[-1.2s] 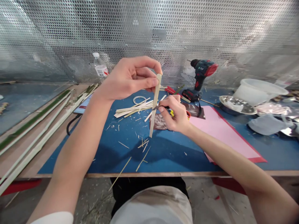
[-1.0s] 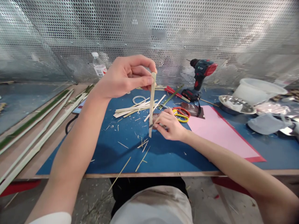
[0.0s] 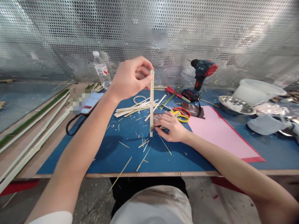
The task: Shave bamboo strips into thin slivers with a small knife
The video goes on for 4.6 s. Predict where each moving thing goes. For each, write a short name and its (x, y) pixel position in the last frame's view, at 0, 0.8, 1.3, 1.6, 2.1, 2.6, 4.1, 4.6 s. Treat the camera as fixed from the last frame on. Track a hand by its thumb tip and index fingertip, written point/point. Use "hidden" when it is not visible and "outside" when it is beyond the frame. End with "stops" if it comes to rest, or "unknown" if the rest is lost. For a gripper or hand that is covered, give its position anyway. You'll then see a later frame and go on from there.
flat bamboo strip with green back: (152, 103) (151, 102) (154, 114) (160, 118) stops
yellow utility knife: (165, 129) (179, 116) (186, 115) (188, 116) (191, 116) (191, 116) (190, 118) (188, 119)
left hand: (156, 78)/(154, 73) (168, 91)/(171, 90) (168, 116)/(168, 114) (173, 129)/(162, 124) (175, 125)/(162, 123) (177, 127)/(162, 123) (177, 123)/(164, 123) (177, 130)/(159, 124)
right hand: (157, 129)/(156, 128) (173, 114)/(169, 113) (175, 119)/(173, 110) (172, 123)/(171, 114) (172, 122)/(173, 112) (174, 123)/(174, 113) (172, 122)/(172, 112) (173, 125)/(171, 116)

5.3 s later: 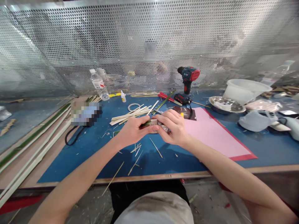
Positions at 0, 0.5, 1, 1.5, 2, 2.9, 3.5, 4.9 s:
flat bamboo strip with green back: (142, 126) (143, 125) (141, 126) (137, 120) (136, 119) (147, 122) (147, 121) (147, 120)
yellow utility knife: (168, 121) (168, 122) (168, 122) (167, 124) (166, 124) (173, 118) stops
left hand: (158, 129)/(145, 130) (160, 132)/(144, 129) (156, 126)/(145, 129) (138, 100)/(145, 112) (138, 95)/(144, 108) (157, 126)/(152, 124) (159, 123)/(150, 125) (161, 121)/(153, 123)
right hand: (156, 127)/(152, 119) (157, 129)/(153, 122) (156, 125)/(154, 119) (157, 123)/(155, 119) (157, 123)/(155, 119) (159, 122)/(157, 114) (160, 121)/(157, 112) (160, 120)/(158, 112)

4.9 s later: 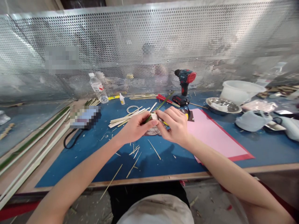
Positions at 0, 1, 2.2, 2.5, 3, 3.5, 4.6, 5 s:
flat bamboo strip with green back: (144, 122) (145, 121) (131, 122) (130, 121) (147, 122) stops
yellow utility knife: (171, 120) (171, 120) (162, 123) (162, 123) (167, 122) stops
left hand: (158, 123)/(150, 125) (158, 122)/(147, 125) (128, 97)/(135, 112) (128, 98)/(139, 109) (153, 125)/(148, 129) (156, 129)/(155, 125) (156, 127)/(150, 128) (157, 128)/(152, 128)
right hand: (157, 122)/(155, 114) (157, 120)/(155, 113) (154, 121)/(152, 117) (155, 122)/(153, 117) (158, 125)/(154, 117) (153, 128)/(152, 111) stops

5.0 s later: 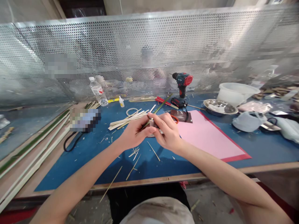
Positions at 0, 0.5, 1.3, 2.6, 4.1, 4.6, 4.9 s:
flat bamboo strip with green back: (147, 124) (146, 124) (138, 122) (135, 132) stops
left hand: (155, 129)/(150, 130) (155, 127)/(148, 132) (146, 121)/(149, 116) (152, 135)/(141, 134) (150, 135)/(141, 134) (150, 132)/(140, 135) (149, 131)/(142, 133)
right hand: (152, 129)/(150, 113) (153, 126)/(149, 111) (159, 123)/(152, 119) (151, 133)/(147, 125) (151, 133)/(145, 125) (152, 129)/(147, 121) (155, 126)/(149, 122)

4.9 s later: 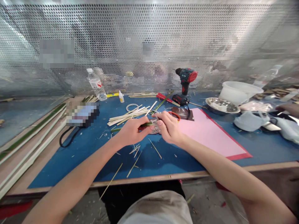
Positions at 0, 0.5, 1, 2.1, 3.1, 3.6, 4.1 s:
flat bamboo strip with green back: (137, 127) (135, 116) (137, 124) (155, 104) (171, 114) (177, 123) (182, 120)
yellow utility knife: (164, 123) (156, 132) (159, 136) stops
left hand: (152, 128)/(145, 130) (137, 105)/(142, 110) (134, 88)/(140, 101) (147, 134)/(148, 128) unknown
right hand: (159, 123)/(153, 119) (147, 131)/(145, 127) (141, 141)/(141, 122) (143, 122)/(147, 125) (147, 129)/(149, 131) (149, 128)/(150, 129) (150, 130)/(151, 131)

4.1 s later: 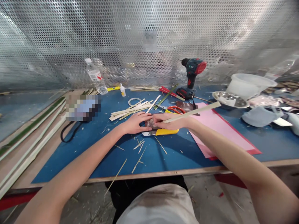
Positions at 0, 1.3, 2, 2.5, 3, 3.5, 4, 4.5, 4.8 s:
flat bamboo strip with green back: (189, 114) (185, 111) (175, 100) (162, 93) (156, 90) (175, 88) (180, 102) (183, 106) (184, 107)
left hand: (151, 129)/(154, 119) (151, 127)/(154, 118) (151, 126)/(154, 120) (151, 127)/(152, 122) (151, 127)/(152, 120) (156, 126)/(155, 120) (154, 124)/(155, 123) (152, 121)/(153, 117) (151, 117)/(153, 116)
right hand: (154, 125)/(155, 126) (153, 122)/(155, 124) (150, 118)/(151, 122) (147, 112)/(152, 120) (146, 111)/(150, 119) (160, 96)/(159, 114) (160, 108)/(160, 116) (161, 111)/(159, 112) (161, 111)/(157, 113)

